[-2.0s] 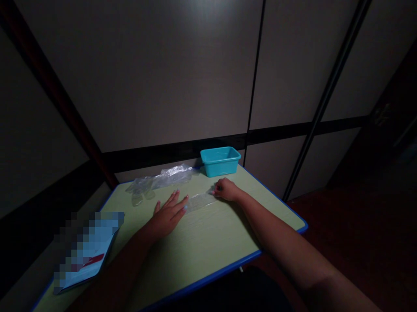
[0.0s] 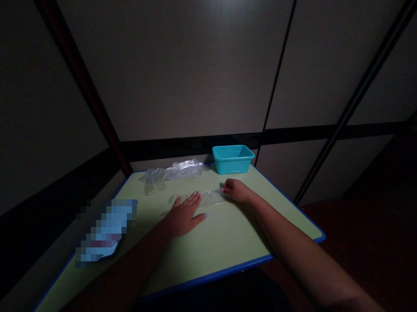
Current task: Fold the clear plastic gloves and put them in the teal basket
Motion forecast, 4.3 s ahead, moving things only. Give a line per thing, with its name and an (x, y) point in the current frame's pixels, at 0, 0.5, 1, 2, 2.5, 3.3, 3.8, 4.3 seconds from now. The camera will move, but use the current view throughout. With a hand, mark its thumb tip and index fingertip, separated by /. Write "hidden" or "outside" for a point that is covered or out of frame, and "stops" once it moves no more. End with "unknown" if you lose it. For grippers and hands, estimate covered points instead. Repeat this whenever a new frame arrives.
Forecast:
left hand: (205, 215)/(204, 197) (201, 212)/(200, 195) (199, 212)/(198, 195) (198, 206)/(201, 199) (195, 203)/(199, 199) (198, 208)/(202, 206) (198, 211)/(202, 200) (205, 218)/(205, 201)

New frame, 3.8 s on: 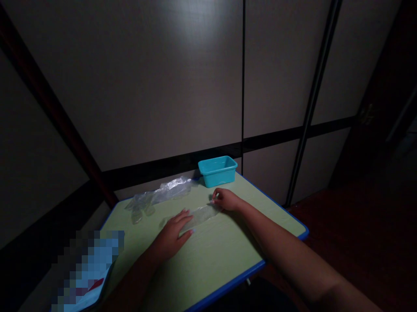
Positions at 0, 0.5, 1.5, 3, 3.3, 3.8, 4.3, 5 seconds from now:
left hand: (191, 231)/(194, 218) (198, 237)/(197, 218) (203, 244)/(200, 221) (196, 231)/(194, 211) (200, 232)/(196, 214) (200, 233)/(195, 215) (202, 234)/(195, 215) (205, 234)/(195, 214)
right hand: (212, 202)/(213, 199) (215, 202)/(215, 201) (212, 198)/(215, 199) (215, 202)/(214, 201) (210, 202)/(213, 200) (212, 204)/(210, 202) (209, 198)/(210, 198) (205, 196)/(207, 193)

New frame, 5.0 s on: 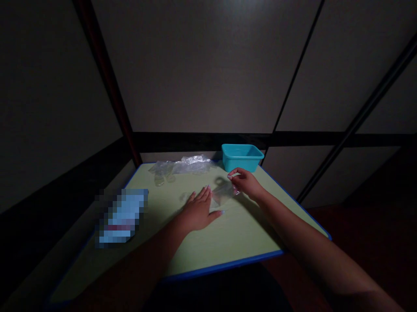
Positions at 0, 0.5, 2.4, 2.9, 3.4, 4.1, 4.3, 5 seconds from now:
clear plastic glove: (217, 196) (212, 192) hidden (200, 190) (204, 189) (200, 191) (199, 191) (196, 195)
right hand: (228, 178)/(230, 176) (210, 171)/(212, 170) unknown

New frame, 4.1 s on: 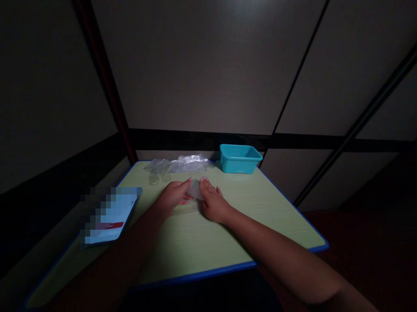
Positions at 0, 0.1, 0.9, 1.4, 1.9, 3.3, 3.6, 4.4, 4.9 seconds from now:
clear plastic glove: (195, 192) (194, 192) (191, 196) (191, 200) (193, 204) (190, 200) (190, 200) (200, 200) (198, 199)
left hand: (197, 181)/(195, 189) (198, 178)/(196, 190) (190, 185)/(184, 195) (188, 190)/(184, 196) (186, 198)/(181, 202) (216, 215)/(218, 193) (216, 211)/(211, 191) (208, 209)/(204, 193) (201, 202)/(197, 184)
right hand: (203, 205)/(199, 180) (203, 206)/(199, 181) (197, 208)/(201, 183) (192, 215)/(200, 186) (199, 219)/(203, 184) (203, 210)/(199, 189) (203, 211)/(199, 189) (202, 210)/(201, 188) (199, 209)/(201, 187)

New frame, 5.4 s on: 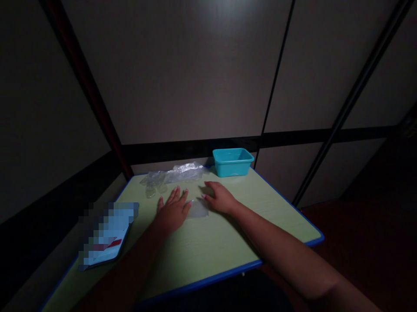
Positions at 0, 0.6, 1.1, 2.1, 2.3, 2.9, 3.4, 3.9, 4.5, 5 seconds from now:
left hand: (190, 203)/(188, 191) (198, 217)/(194, 195) (198, 217)/(193, 197) unknown
right hand: (203, 198)/(204, 184) (203, 203)/(208, 198) (204, 202)/(205, 199) (205, 205)/(210, 204) (206, 203)/(208, 202) (202, 197)/(205, 195) (201, 189)/(204, 198) (204, 190)/(206, 193) (199, 197)/(200, 200) (200, 197)/(200, 199)

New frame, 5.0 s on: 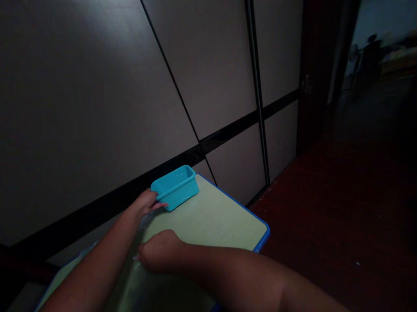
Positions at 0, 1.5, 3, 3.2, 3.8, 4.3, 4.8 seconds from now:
clear plastic glove: (135, 276) (152, 226) (154, 216) (154, 219) (160, 215) (158, 212) (144, 228)
teal plastic basket: (175, 188) (135, 303) (129, 310) stops
left hand: (160, 195)/(161, 187) outside/(89, 301) (159, 213)/(161, 214) (159, 213)/(161, 215) (165, 213)/(164, 213) (161, 214)/(166, 215) (142, 238)/(147, 239)
right hand: (137, 263)/(143, 261) (158, 207)/(161, 208) (162, 193)/(159, 197) (161, 193)/(160, 197) (166, 188)/(164, 192) (170, 184)/(168, 187) (157, 198)/(162, 203)

